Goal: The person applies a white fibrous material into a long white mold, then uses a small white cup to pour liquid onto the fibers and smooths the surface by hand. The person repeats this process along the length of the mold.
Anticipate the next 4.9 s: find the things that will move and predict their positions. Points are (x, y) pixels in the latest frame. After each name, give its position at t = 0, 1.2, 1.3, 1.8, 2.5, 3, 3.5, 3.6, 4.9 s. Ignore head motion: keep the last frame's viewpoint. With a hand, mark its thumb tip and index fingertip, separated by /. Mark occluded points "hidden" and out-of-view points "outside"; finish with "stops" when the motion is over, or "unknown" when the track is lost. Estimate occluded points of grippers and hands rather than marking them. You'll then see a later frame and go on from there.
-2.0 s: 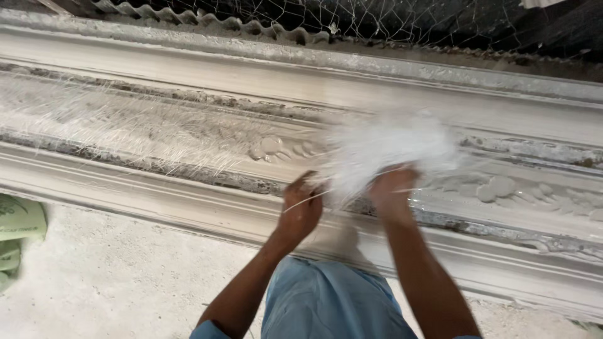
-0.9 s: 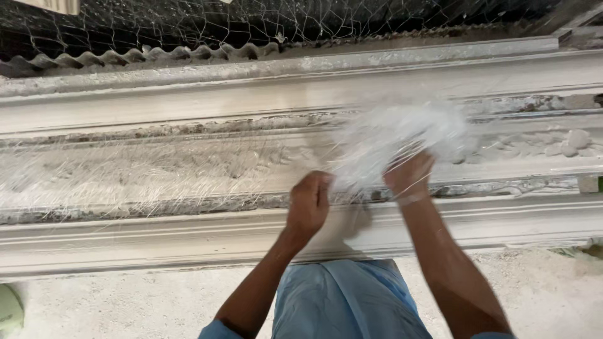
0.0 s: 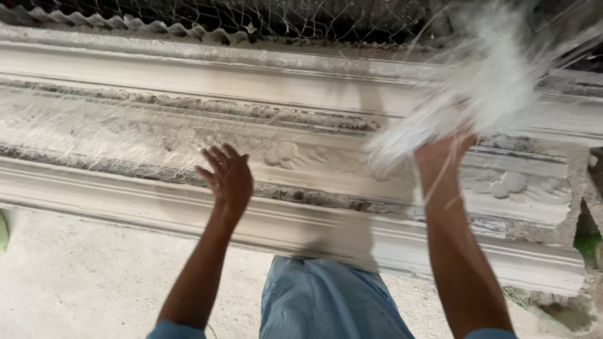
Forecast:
bundle of white fibers: (466, 99) outside outside (547, 146) (536, 129) (467, 171) (485, 176) (495, 174) outside
left hand: (255, 152)/(241, 139) (327, 173)/(324, 174) (305, 174)/(302, 175) (249, 162)/(244, 172) (349, 183)/(351, 183) (389, 206)/(393, 201) (406, 203)/(402, 196) (406, 206)/(407, 208) (440, 201)/(427, 203)
right hand: (458, 106)/(447, 94) outside outside (551, 136)/(529, 125) (519, 139)/(493, 129) (497, 174)/(470, 162) (485, 184)/(460, 175) (519, 192)/(486, 159) outside

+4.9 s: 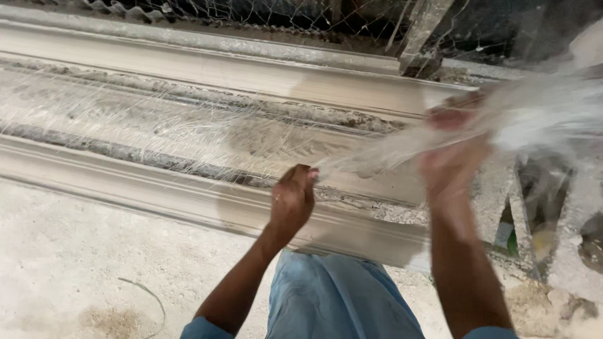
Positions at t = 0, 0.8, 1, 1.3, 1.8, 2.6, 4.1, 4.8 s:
bundle of white fibers: (509, 121) outside (473, 162) outside outside outside outside outside
left hand: (318, 171)/(317, 174) (326, 156)/(315, 143) (364, 183)/(366, 176) (334, 175)/(328, 155) (388, 168)/(383, 169) (385, 162)/(383, 165) (370, 156)/(370, 144) (391, 205)/(407, 184)
right hand: (477, 117)/(469, 111) (597, 130)/(581, 123) (480, 148)/(465, 136) outside/(577, 129) outside (581, 168)/(567, 150) (600, 171)/(585, 152) (585, 192)/(573, 179)

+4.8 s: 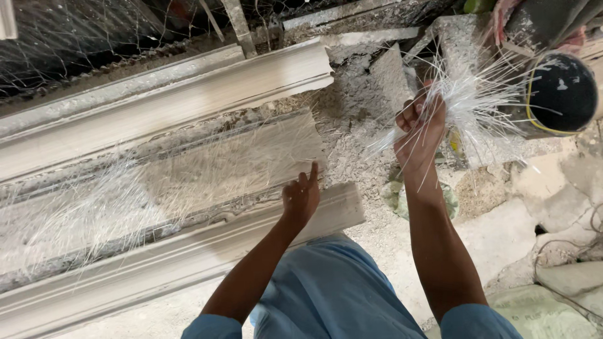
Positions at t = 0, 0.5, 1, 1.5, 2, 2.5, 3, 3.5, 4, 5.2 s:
bundle of white fibers: (457, 99) (432, 105) (393, 87) (425, 55) (257, 124) (485, 33) (508, 94) (417, 95) (491, 74) (143, 102)
left hand: (313, 182)/(316, 157) (311, 181)/(306, 156) (248, 172)/(254, 167) (193, 182)/(191, 178) (176, 182)/(164, 177) (289, 123)/(288, 123) (298, 115)/(294, 101) (304, 150)/(306, 149) (292, 159)/(293, 148) (79, 212)/(85, 206)
right hand: (437, 93)/(426, 86) (418, 102)/(402, 89) (381, 77)/(364, 75) (417, 45)/(400, 39) (259, 96)/(240, 95) outside (511, 81)/(489, 87) (443, 56)/(435, 61) (495, 64)/(485, 62) (135, 76)/(135, 86)

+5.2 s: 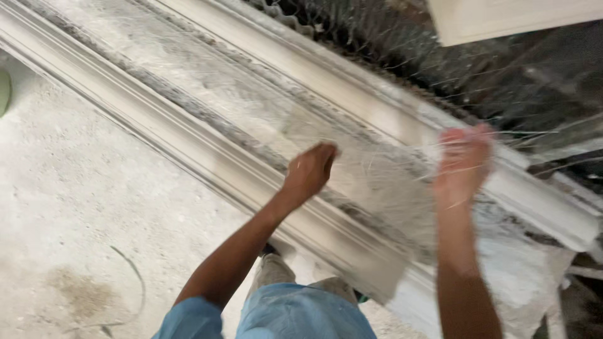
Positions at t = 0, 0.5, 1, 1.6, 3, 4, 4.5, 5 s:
bundle of white fibers: (462, 146) (331, 111) (286, 37) hidden hidden hidden hidden hidden
left hand: (335, 155)/(337, 154) (273, 100)/(272, 77) (203, 70)/(205, 66) (72, 11)/(74, 24) outside outside outside outside
right hand: (484, 133)/(474, 136) (355, 91)/(336, 97) (288, 16)/(285, 21) (156, 25)/(163, 23) outside/(71, 3) outside outside outside

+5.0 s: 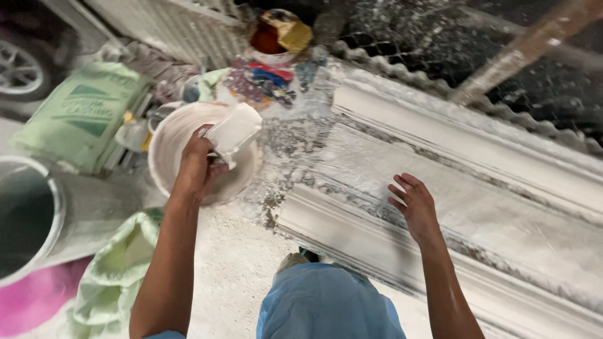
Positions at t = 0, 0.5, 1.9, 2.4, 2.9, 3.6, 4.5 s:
small white cup: (234, 131) (354, 134) (440, 175) (587, 237) outside outside outside
left hand: (210, 142)/(219, 127) (320, 138)/(327, 124) (395, 165)/(402, 151) (503, 202)/(510, 188) outside outside outside
right hand: (409, 185)/(403, 177) (459, 225)/(452, 215) (509, 288)/(501, 275) outside outside outside outside

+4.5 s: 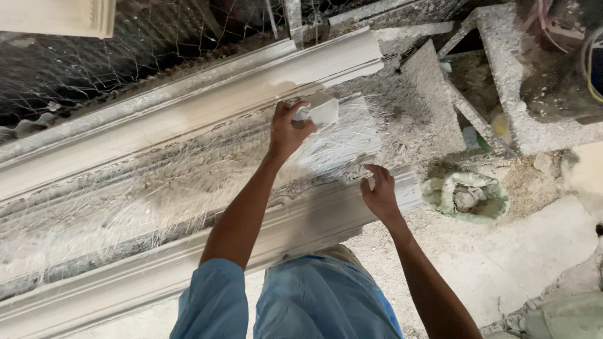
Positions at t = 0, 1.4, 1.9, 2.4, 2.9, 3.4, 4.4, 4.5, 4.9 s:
small white cup: (318, 113) (176, 198) (21, 250) outside outside outside outside outside outside
left hand: (315, 118)/(310, 97) (191, 209)/(173, 196) (43, 253)/(11, 245) outside outside outside outside outside outside
right hand: (362, 177)/(365, 161) (327, 177)/(333, 162) (136, 219)/(127, 209) (19, 258)/(6, 250) outside outside outside outside outside

